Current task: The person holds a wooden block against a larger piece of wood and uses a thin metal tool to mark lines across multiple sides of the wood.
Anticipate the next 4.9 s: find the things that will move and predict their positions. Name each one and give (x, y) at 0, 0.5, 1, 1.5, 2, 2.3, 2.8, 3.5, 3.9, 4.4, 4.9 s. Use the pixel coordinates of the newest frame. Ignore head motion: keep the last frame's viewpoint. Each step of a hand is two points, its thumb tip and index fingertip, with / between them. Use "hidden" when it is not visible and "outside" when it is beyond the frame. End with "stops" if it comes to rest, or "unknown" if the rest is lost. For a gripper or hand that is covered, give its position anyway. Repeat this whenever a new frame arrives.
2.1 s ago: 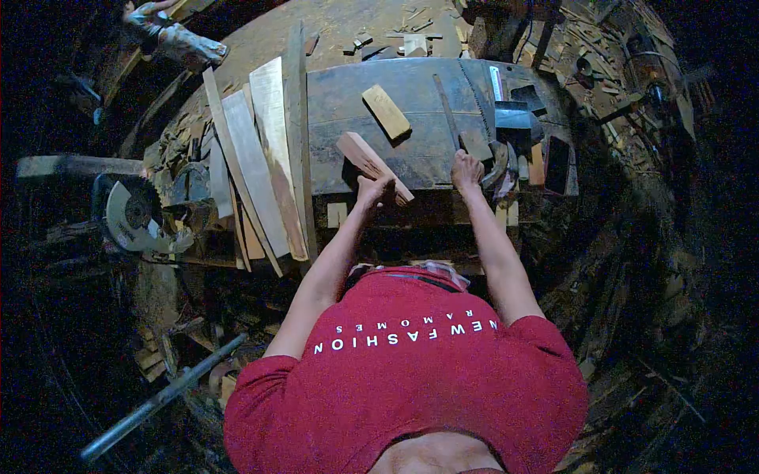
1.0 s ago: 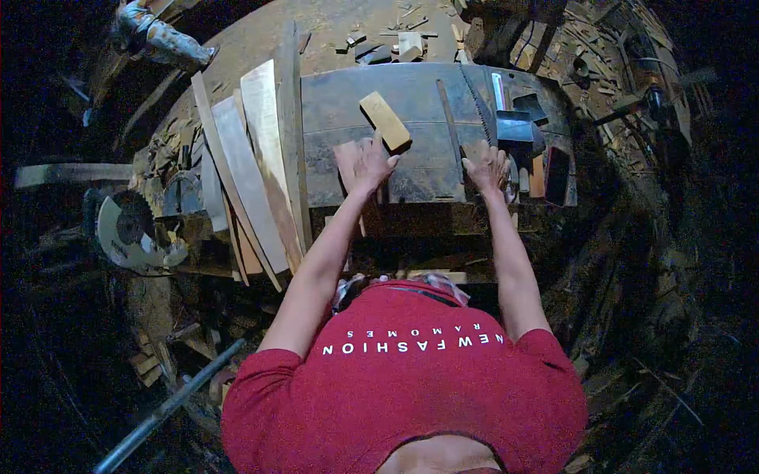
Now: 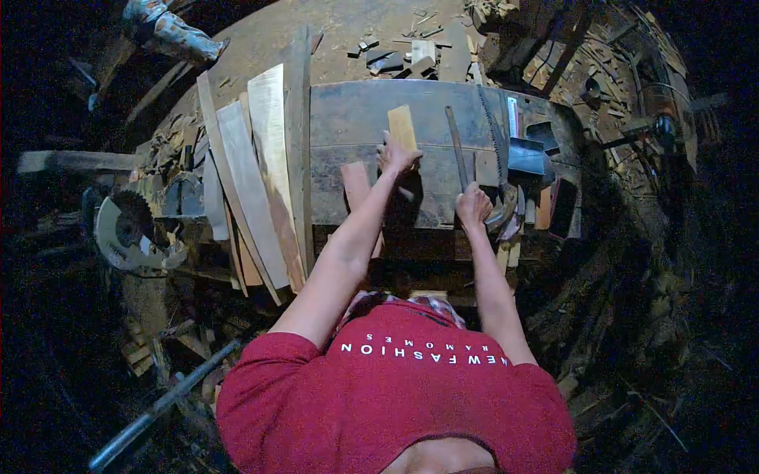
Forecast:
long reddish wooden block: (361, 203) (361, 203) (361, 203) (363, 211) (367, 213) (373, 212) (368, 211) (376, 198) stops
short yellow wooden block: (403, 133) (413, 131) (462, 122) (459, 129) stops
thin metal saw blade with handle: (458, 150) (441, 194) (479, 236) (452, 216) (441, 238) (436, 221) (405, 203) (391, 198) (399, 208) stops
left hand: (415, 155)/(377, 130) (430, 153)/(408, 137) (464, 145)/(439, 119) (381, 247)/(357, 242) (371, 252)/(354, 240) (357, 236)/(354, 232) (360, 232)/(348, 212) (379, 199)/(376, 191) stops
right hand: (464, 194)/(470, 194) (454, 219)/(458, 220) (474, 284)/(479, 286) (466, 263)/(471, 265) (457, 278)/(457, 282) (450, 267)/(451, 269) (427, 247)/(433, 233) (423, 243)/(417, 223) (429, 248)/(420, 227) (418, 234)/(407, 212) (421, 244)/(413, 221)

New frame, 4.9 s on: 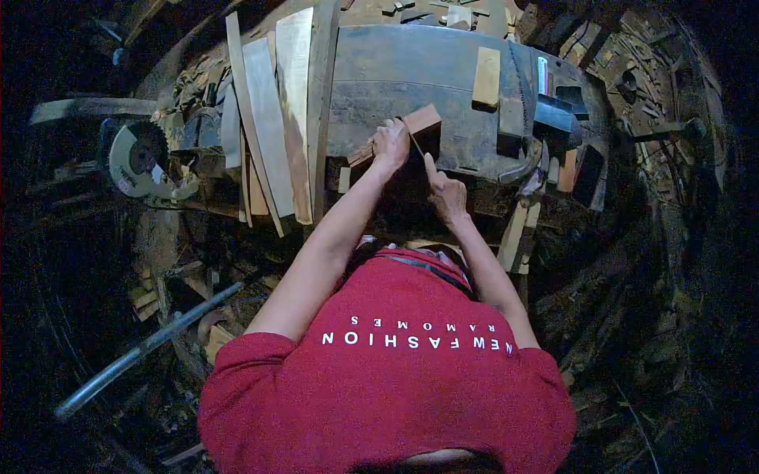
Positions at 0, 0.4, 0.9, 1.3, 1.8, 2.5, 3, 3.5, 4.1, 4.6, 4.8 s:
thin metal saw blade with handle: (415, 141) (407, 129) (412, 136) (414, 141) (407, 127) (413, 138) (407, 126) stops
right hand: (436, 182)/(430, 155) (420, 167)/(420, 132) (428, 179)/(425, 145) (429, 187)/(429, 155) (421, 159)/(418, 131) (430, 182)/(427, 148) (420, 162)/(422, 154) (419, 160)/(417, 125) (419, 163)/(418, 130) (427, 172)/(423, 139) (428, 166)/(423, 139)

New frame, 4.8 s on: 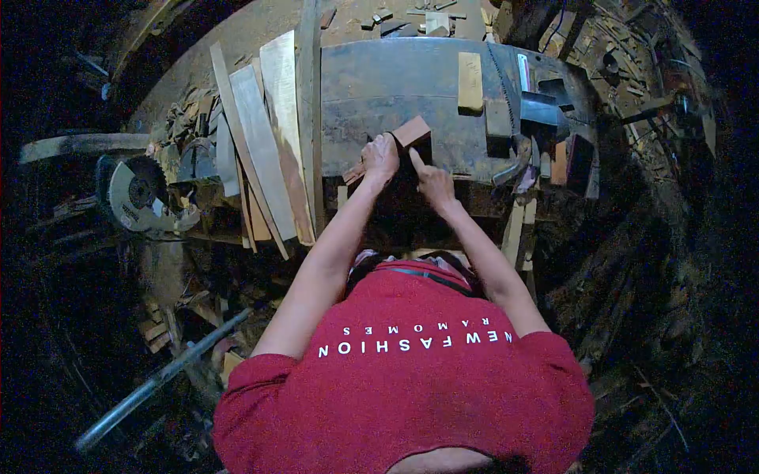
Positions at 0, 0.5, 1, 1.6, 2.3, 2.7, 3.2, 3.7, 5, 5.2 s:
right hand: (422, 177)/(414, 151) (413, 177)/(412, 160) (417, 175)/(411, 146) (416, 177)/(407, 144) (427, 181)/(414, 154) (438, 194)/(424, 168) (431, 202)/(423, 167) (432, 201)/(424, 167) (421, 184)/(412, 151) (427, 189)/(417, 159)

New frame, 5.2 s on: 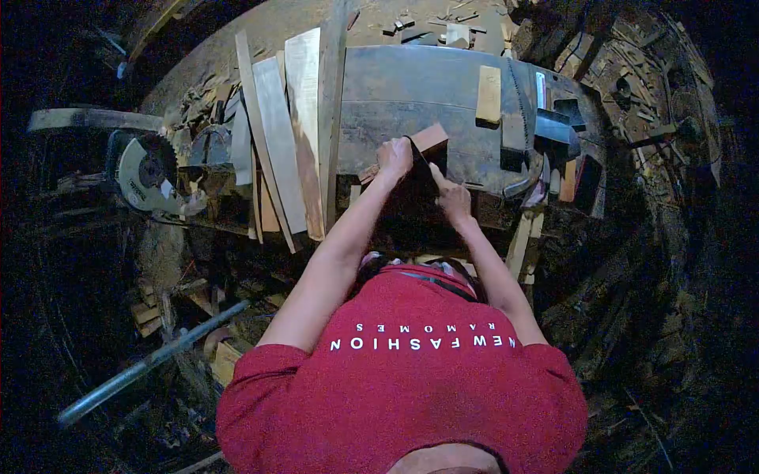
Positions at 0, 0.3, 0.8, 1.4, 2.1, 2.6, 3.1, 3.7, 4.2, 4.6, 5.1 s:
right hand: (440, 195)/(434, 164) (437, 194)/(432, 161) (442, 212)/(439, 177) (435, 196)/(435, 165) (431, 180)/(425, 149) (428, 180)/(425, 151) (439, 204)/(435, 173) (451, 216)/(454, 187) (443, 213)/(440, 179) (443, 212)/(438, 179) (428, 183)/(427, 157)

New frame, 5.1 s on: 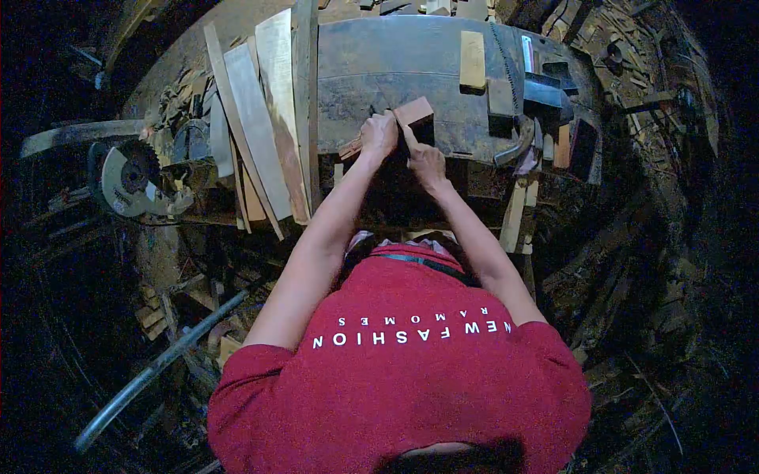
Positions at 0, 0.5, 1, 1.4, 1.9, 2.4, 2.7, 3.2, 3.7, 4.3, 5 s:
thin metal saw blade with handle: (397, 120) (398, 121) (399, 124) (408, 140) (408, 138) (408, 137) (399, 120) (402, 128) (406, 136) (405, 136) (401, 127)
right hand: (413, 156)/(409, 128) (414, 157)/(411, 125) (416, 163)/(411, 132) (429, 187)/(424, 157) (424, 180)/(423, 151) (426, 183)/(424, 154) (410, 152)/(408, 126) (418, 165)/(414, 136) (423, 179)/(420, 149) (425, 181)/(420, 150) (416, 162)/(411, 133)

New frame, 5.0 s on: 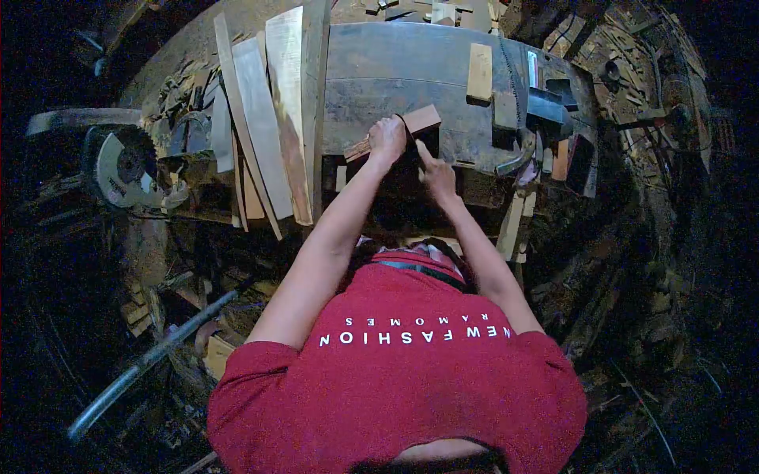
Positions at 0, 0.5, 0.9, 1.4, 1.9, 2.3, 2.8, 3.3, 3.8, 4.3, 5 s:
thin metal saw blade with handle: (409, 133) (414, 143) (411, 134) (407, 126) (402, 117) (398, 110) (402, 118) (407, 127) (411, 139) (412, 141) (405, 122)
right hand: (422, 168)/(419, 139) (427, 185)/(428, 156) (428, 188)/(428, 159) (425, 181)/(425, 150) (422, 169)/(421, 141) (417, 158)/(415, 129) (422, 172)/(422, 144) (426, 181)/(425, 152) (430, 195)/(429, 165) (431, 196)/(430, 168) (425, 174)/(425, 147)

